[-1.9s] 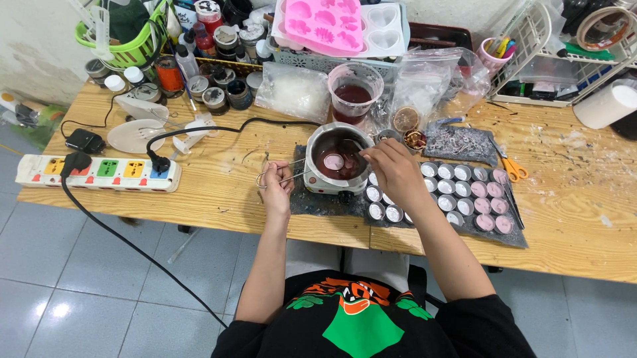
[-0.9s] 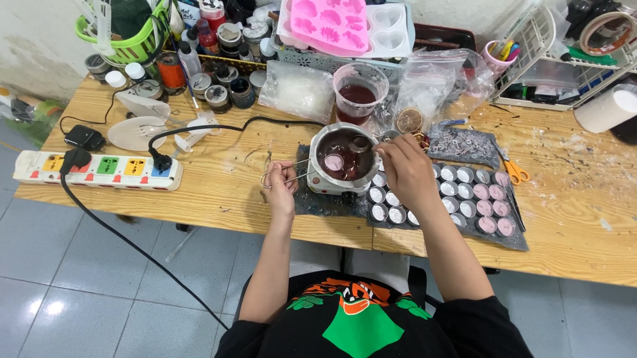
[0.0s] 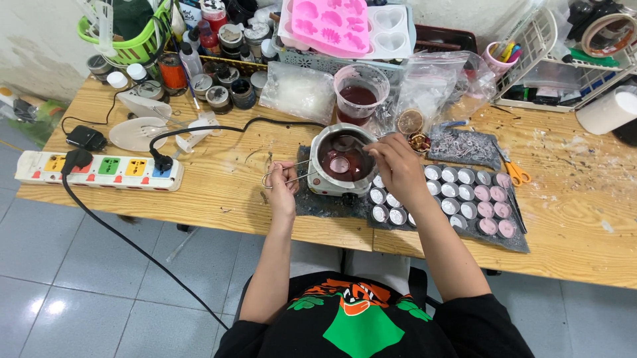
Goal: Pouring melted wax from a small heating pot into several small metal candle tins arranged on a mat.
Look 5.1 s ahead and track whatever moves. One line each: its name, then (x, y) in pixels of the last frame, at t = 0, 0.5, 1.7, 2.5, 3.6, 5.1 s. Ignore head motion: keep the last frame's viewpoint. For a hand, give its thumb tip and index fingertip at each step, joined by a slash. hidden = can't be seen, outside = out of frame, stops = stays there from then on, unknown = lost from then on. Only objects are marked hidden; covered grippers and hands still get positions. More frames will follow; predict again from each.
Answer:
metal spoon: (358, 144) (365, 152) (371, 166) (378, 165) stops
dark metal tweezers: (518, 211) (518, 211) (518, 211) (523, 207) (351, 163) (486, 160)
right hand: (373, 150)/(371, 146) (374, 151)/(375, 149) (379, 165)/(380, 157) (522, 216)/(529, 211) (364, 166)/(357, 157) (486, 162)/(487, 159)

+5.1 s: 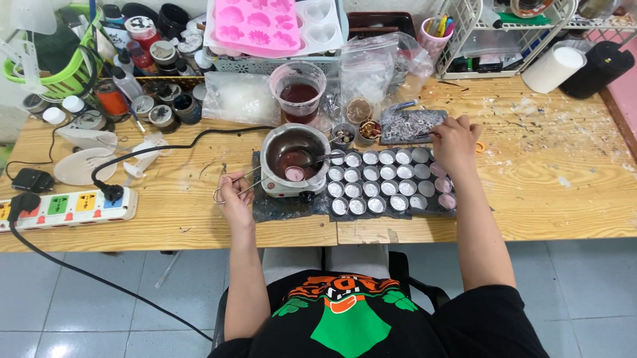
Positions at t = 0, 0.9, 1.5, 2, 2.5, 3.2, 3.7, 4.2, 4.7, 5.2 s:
metal spoon: (324, 158) (324, 158) (316, 162) (316, 166) (321, 158) (315, 151) (305, 159) (307, 161) (317, 167) (321, 163)
dark metal tweezers: (430, 134) (372, 179) stops
pink wax disc with wick: (295, 174) (295, 174) (296, 167) (296, 160) (294, 159) (290, 157) hidden hidden hidden hidden
right hand: (432, 136)/(432, 133) (364, 177)/(377, 165) (324, 163)/(320, 158) (326, 160)/(324, 159) (343, 149)/(331, 150) (321, 156)/(316, 153) (308, 160)/(305, 158) (311, 164)/(307, 160) (329, 163)/(324, 165) (343, 146)/(331, 152)

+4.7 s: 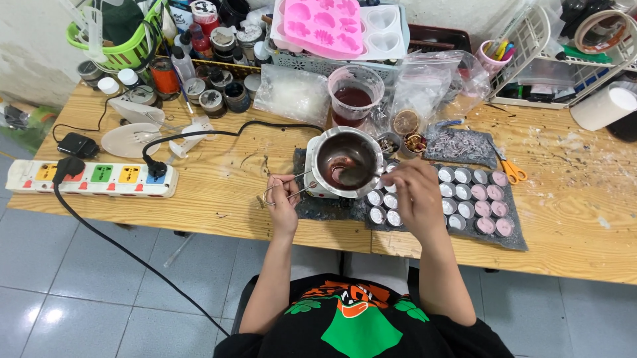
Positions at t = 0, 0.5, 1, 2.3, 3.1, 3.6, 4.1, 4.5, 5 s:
metal spoon: (368, 176) (366, 172) (376, 155) (368, 165) (365, 181) stops
dark metal tweezers: (421, 196) (421, 196) (421, 196) (421, 196) (421, 196) (430, 199) (449, 216) (434, 213) (420, 162)
pink wax disc with wick: hidden hidden hidden (345, 170) (334, 164) stops
right hand: (393, 176)/(387, 177) (400, 159)/(386, 163) (392, 161)/(389, 160) (378, 169)/(380, 167) (433, 183)/(440, 184) (429, 194)/(436, 194) (438, 211)/(452, 217) (423, 222)/(434, 225) (440, 165)/(433, 179)

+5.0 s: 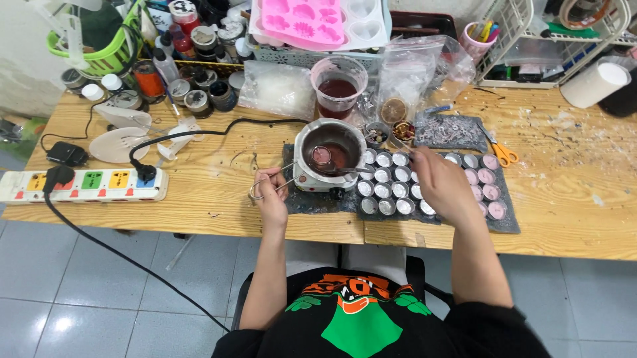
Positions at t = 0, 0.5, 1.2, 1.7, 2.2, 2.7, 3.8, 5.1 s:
dark metal tweezers: (403, 147) (334, 146) (342, 141) (341, 147) (349, 142) (375, 161) (378, 162) (492, 203)
small round metal candle tin: (321, 155) (317, 155) (328, 147) (335, 157) (341, 151) (352, 159) (356, 157) (473, 210)
pink wax disc with wick: (321, 155) (321, 155) (334, 147) (323, 155) stops
right hand: (425, 150)/(420, 165) (344, 155)/(348, 145) (345, 143)/(361, 142) (343, 150)/(355, 143) (369, 143)/(373, 143) (380, 168)/(388, 166) (385, 167)/(391, 167) (493, 207)/(510, 210)

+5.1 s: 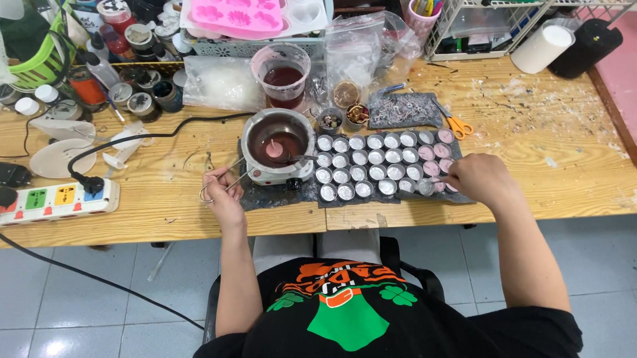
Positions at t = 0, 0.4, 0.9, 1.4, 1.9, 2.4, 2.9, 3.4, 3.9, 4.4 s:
dark metal tweezers: (442, 178) (435, 178) (430, 178) (423, 178) (413, 182) (420, 180) (416, 178) (418, 192) (419, 178) (412, 157)
small round metal candle tin: (425, 187) (421, 186) (419, 186) (411, 187) (405, 186) (408, 192) (403, 184) (403, 185) (392, 186) (392, 186)
right hand: (444, 182)/(460, 183) (437, 181)/(449, 180) (432, 182)/(446, 180) (428, 181)/(443, 180) (414, 185)/(430, 185) (420, 184)/(433, 180) (418, 180)/(429, 178) (419, 196)/(434, 192) (413, 180)/(427, 181) (407, 161)/(422, 159)

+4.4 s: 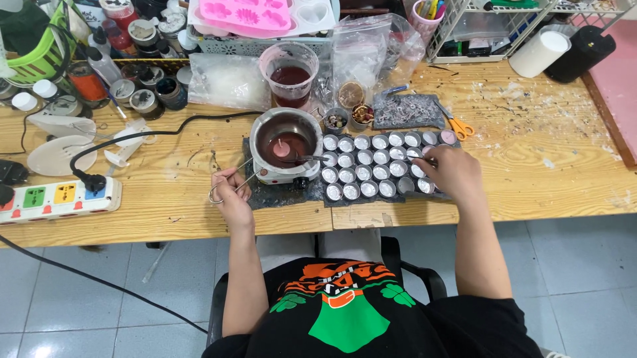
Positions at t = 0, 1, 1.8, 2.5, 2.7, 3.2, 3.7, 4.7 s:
metal spoon: (310, 158) (310, 163) (304, 148) (302, 147) (297, 138) (294, 146) (286, 149) (294, 148)
right hand: (414, 162)/(428, 161) (312, 168)/(311, 151) (314, 149)/(310, 146) (312, 147)/(308, 144) (306, 149)/(301, 144) (303, 152)/(296, 145) (286, 159)/(283, 152) (300, 146)/(297, 141)

